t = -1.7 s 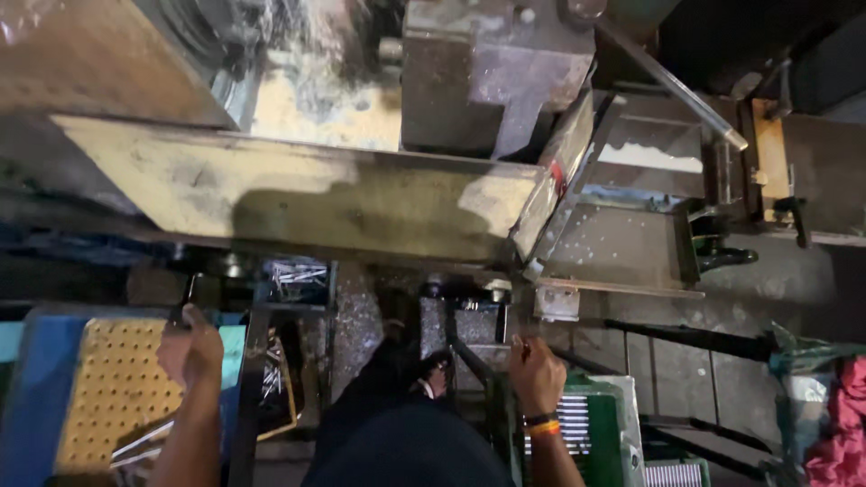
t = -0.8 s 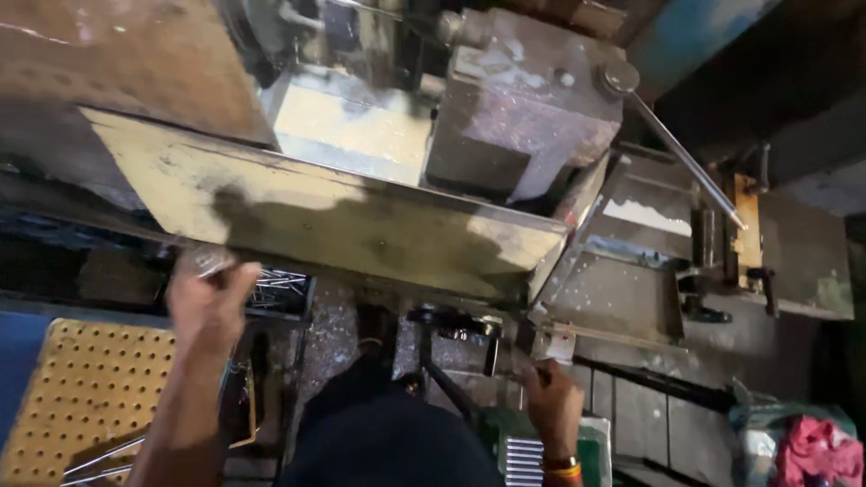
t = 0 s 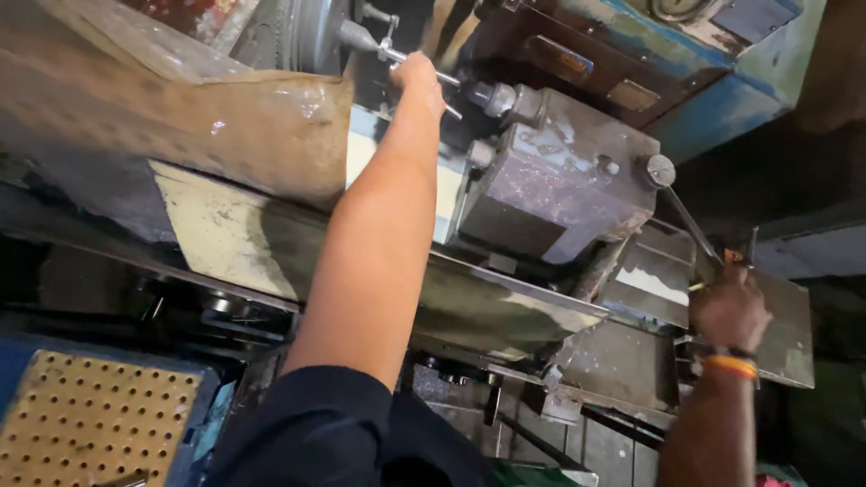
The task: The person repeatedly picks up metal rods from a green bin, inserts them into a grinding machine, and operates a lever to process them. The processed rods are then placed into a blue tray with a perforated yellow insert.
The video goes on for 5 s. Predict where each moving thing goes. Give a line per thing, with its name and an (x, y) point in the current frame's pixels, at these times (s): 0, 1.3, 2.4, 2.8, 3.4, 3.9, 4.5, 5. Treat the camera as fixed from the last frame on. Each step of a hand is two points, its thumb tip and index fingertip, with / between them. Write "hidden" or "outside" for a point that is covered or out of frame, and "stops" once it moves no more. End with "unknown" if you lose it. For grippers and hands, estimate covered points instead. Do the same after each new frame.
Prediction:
long steel lever: (693, 227) (690, 227) (739, 241) stops
steel rod: (438, 76) (409, 70) (658, 246) outside outside outside hidden hidden
steel rod: (441, 103) (423, 61) (544, 137) hidden hidden hidden hidden hidden
round metal clamp collar: (386, 50) (363, 58) (556, 356) outside outside (557, 480) (448, 400) (209, 444)
round metal clamp collar: hidden (382, 41) (517, 125) hidden hidden hidden hidden hidden
small hex key wrench: hidden hidden (569, 438) outside hidden hidden hidden hidden
left hand: (413, 53)/(421, 55) (390, 38)/(394, 38) (711, 209)/(693, 212) outside outside outside (457, 373)/(446, 388) (181, 421)/(210, 431)
right hand: (709, 288)/(728, 256) (704, 291)/(745, 278) (548, 449)/(553, 438) outside outside outside outside (489, 413)/(496, 406)

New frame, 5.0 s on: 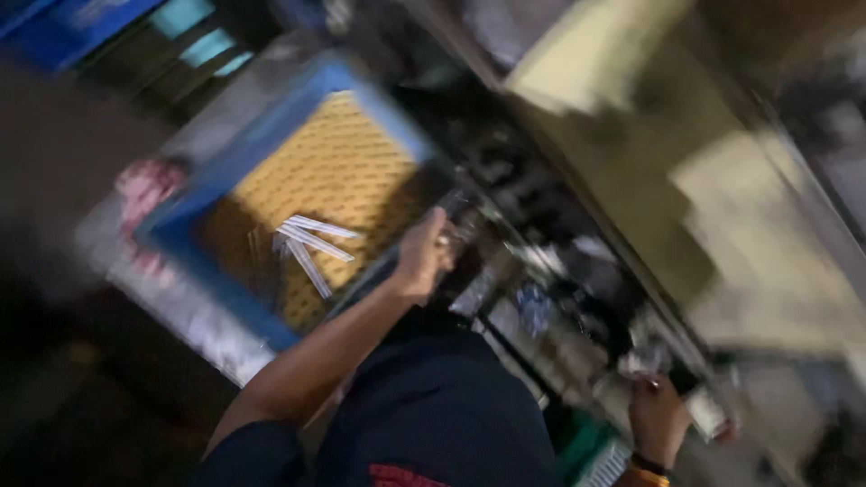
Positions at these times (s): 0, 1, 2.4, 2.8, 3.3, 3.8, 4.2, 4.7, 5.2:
steel rod: hidden (340, 277) (509, 347) hidden hidden hidden hidden hidden hidden
round metal clamp collar: (445, 241) (325, 267) (519, 344) hidden hidden hidden hidden hidden hidden
small hex key wrench: hidden hidden (521, 334) hidden hidden hidden (681, 440) hidden hidden
black handwheel with handle: (458, 132) (458, 132) (458, 132) (458, 132) (471, 134) stops
left hand: (439, 211)/(450, 232) (317, 259)/(334, 258) (523, 342)/(498, 331) (471, 178)/(446, 187) (470, 166)/(441, 175) (465, 162)/(438, 169) (475, 161)/(449, 175) (472, 166)/(444, 179) (471, 169)/(447, 183)
right hand: (635, 375)/(640, 374) (357, 280)/(336, 270) (552, 312)/(540, 326) (675, 412)/(666, 421) (683, 429)/(674, 439) (683, 430)/(677, 435) (685, 430)/(677, 441) (670, 429)/(663, 440) (668, 427)/(666, 434)

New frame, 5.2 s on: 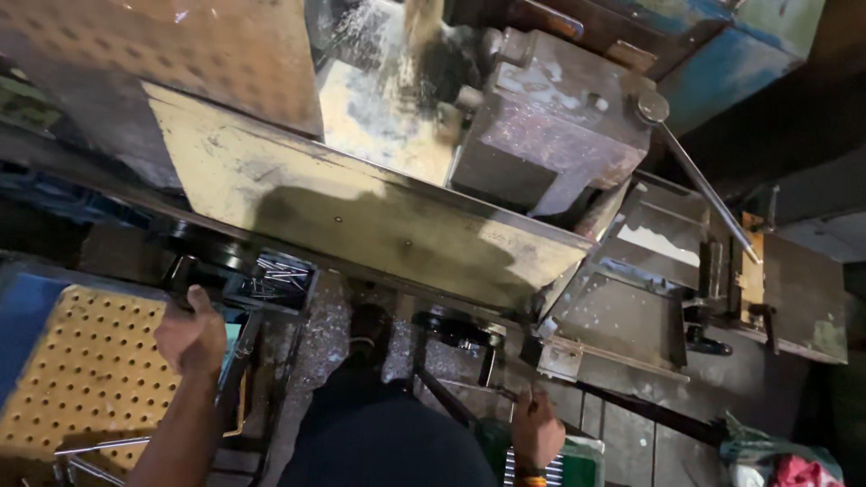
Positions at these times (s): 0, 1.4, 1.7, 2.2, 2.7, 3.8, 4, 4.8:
long steel lever: (708, 189) (708, 189) (708, 189) (676, 185) (683, 183) (701, 206) stops
steel rod: hidden (398, 3) (420, 31) (425, 63) (406, 43) (401, 37) (439, 63) (723, 250)
steel rod: hidden hidden (426, 85) (423, 60) (420, 35) (420, 25) (422, 25) (437, 24)
round metal clamp collar: hidden hidden (383, 16) (389, 28) (382, 32) (372, 24) (416, 52) (718, 247)
small hex key wrench: hidden (597, 340) (566, 310) hidden hidden hidden hidden outside
left hand: (195, 286)/(193, 307) (393, 78)/(397, 89) (422, 19)/(427, 37) (414, 24)/(420, 34) (398, 18)/(397, 17) (409, 40)/(400, 30) (443, 11)/(436, 12) (708, 271)/(711, 262)
right hand: (526, 390)/(532, 395) (583, 324)/(575, 337) (566, 290)/(557, 287) (689, 241)/(714, 235) (680, 229)/(715, 235) (642, 306)/(677, 285) (565, 376)/(584, 358) outside/(598, 471)

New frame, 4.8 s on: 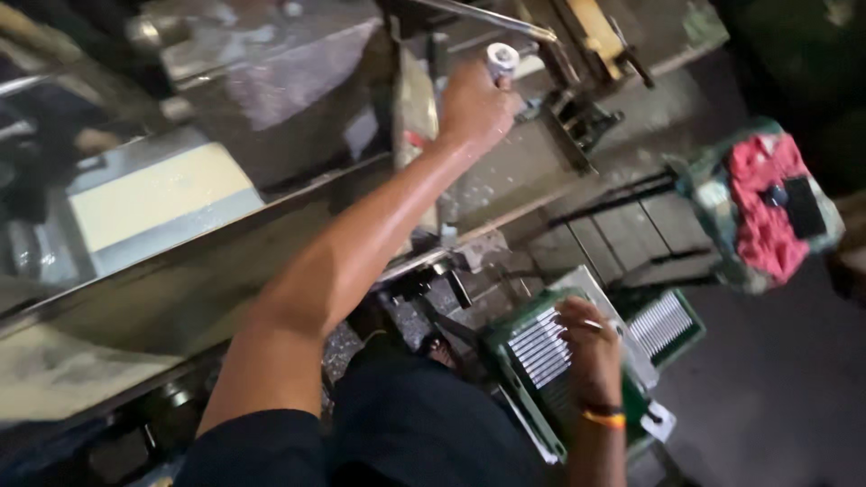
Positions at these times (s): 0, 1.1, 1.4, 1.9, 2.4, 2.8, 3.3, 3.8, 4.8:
steel rod: (501, 62) (580, 370) (586, 372) (582, 362) (569, 356) (581, 346) (596, 333) (579, 360) hidden
round metal clamp collar: (502, 58) hidden hidden hidden hidden hidden hidden hidden outside
small hex key wrench: (585, 325) (587, 354) (589, 342) (605, 380) (665, 392) hidden hidden hidden hidden
slotted metal gauge plate: (658, 421) hidden hidden hidden (651, 383) (677, 380) (677, 380) (677, 380) hidden
left hand: (511, 87)/(507, 76) (588, 303)/(563, 332) (596, 302)/(579, 334) (589, 291)/(564, 320) (581, 303)/(569, 320) (632, 330)/(604, 335) (599, 288)/(588, 311) (482, 249)/(482, 269) outside
right hand: (578, 328)/(573, 303) (581, 362)/(587, 352) (580, 347)/(582, 340) (601, 386)/(603, 377) (655, 385)/(672, 388) (626, 343)/(609, 348) (611, 337)/(606, 352) (569, 362)/(574, 365) outside

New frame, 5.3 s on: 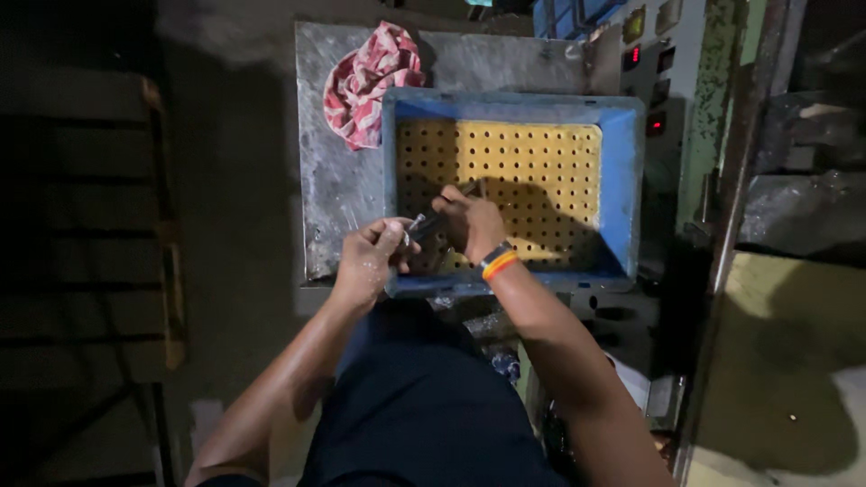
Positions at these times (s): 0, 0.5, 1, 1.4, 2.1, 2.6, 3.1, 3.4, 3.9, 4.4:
steel rod: (440, 214) (564, 219) (640, 245) (681, 311) hidden hidden hidden (758, 273) outside outside
round metal clamp collar: (410, 233) (496, 207) (653, 246) (695, 316) hidden hidden (641, 187) (764, 277) hidden hidden
small hex key wrench: hidden hidden hidden (677, 317) hidden hidden outside outside outside hidden
black handwheel with handle: hidden hidden hidden hidden (761, 224) (699, 188) (683, 180) (679, 157) stops
left hand: (400, 221)/(415, 224) (495, 206)/(505, 204) (636, 210)/(629, 247) (686, 281)/(656, 302) (688, 312)/(666, 301) (663, 204)/(627, 195) (669, 203)/(628, 197) (787, 304)/(782, 288) outside outside
right hand: (447, 211)/(440, 209) (546, 221)/(543, 221) (579, 289)/(572, 282) (698, 334)/(667, 327) (702, 428)/(670, 427) outside outside outside outside outside

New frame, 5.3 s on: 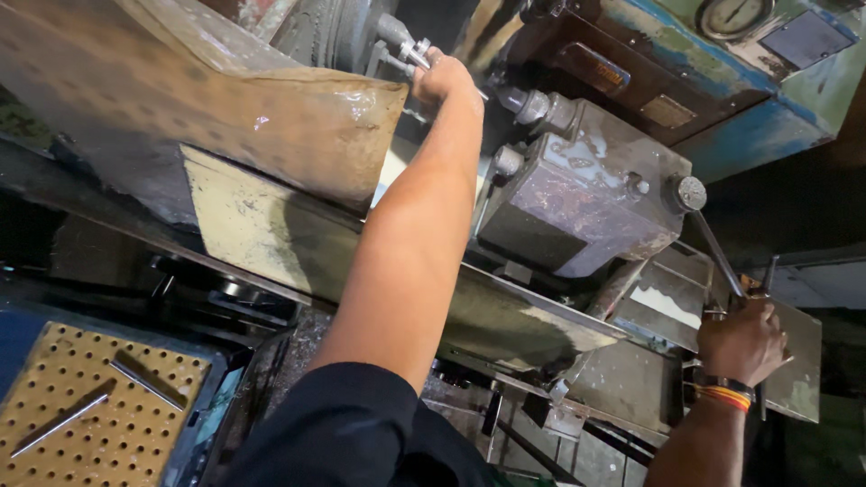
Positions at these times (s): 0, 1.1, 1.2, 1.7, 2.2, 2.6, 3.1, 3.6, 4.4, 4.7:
long steel lever: (721, 257) (725, 258) (725, 274) (741, 286) (741, 286) (741, 286) hidden hidden hidden hidden
steel rod: (433, 81) (431, 69) (431, 82) (502, 92) (614, 108) outside outside outside outside hidden
steel rod: (457, 77) (460, 56) (458, 72) (464, 66) (481, 86) (481, 86) hidden hidden hidden hidden
round metal clamp collar: (407, 53) (400, 36) (403, 53) (487, 188) (592, 358) outside outside outside (472, 435) hidden
round metal clamp collar: (422, 47) (418, 33) (420, 49) (426, 45) (443, 64) (443, 64) hidden hidden hidden hidden
left hand: (429, 47)/(438, 56) (430, 37)/(440, 47) (428, 35)/(439, 44) (443, 44)/(445, 63) (638, 150)/(631, 166) outside outside outside (485, 406)/(476, 419) (329, 405)/(328, 423)
right hand: (729, 320)/(748, 316) (731, 330)/(774, 328) (729, 338)/(779, 331) (616, 446)/(621, 421) (534, 453)/(548, 438) outside outside outside outside outside

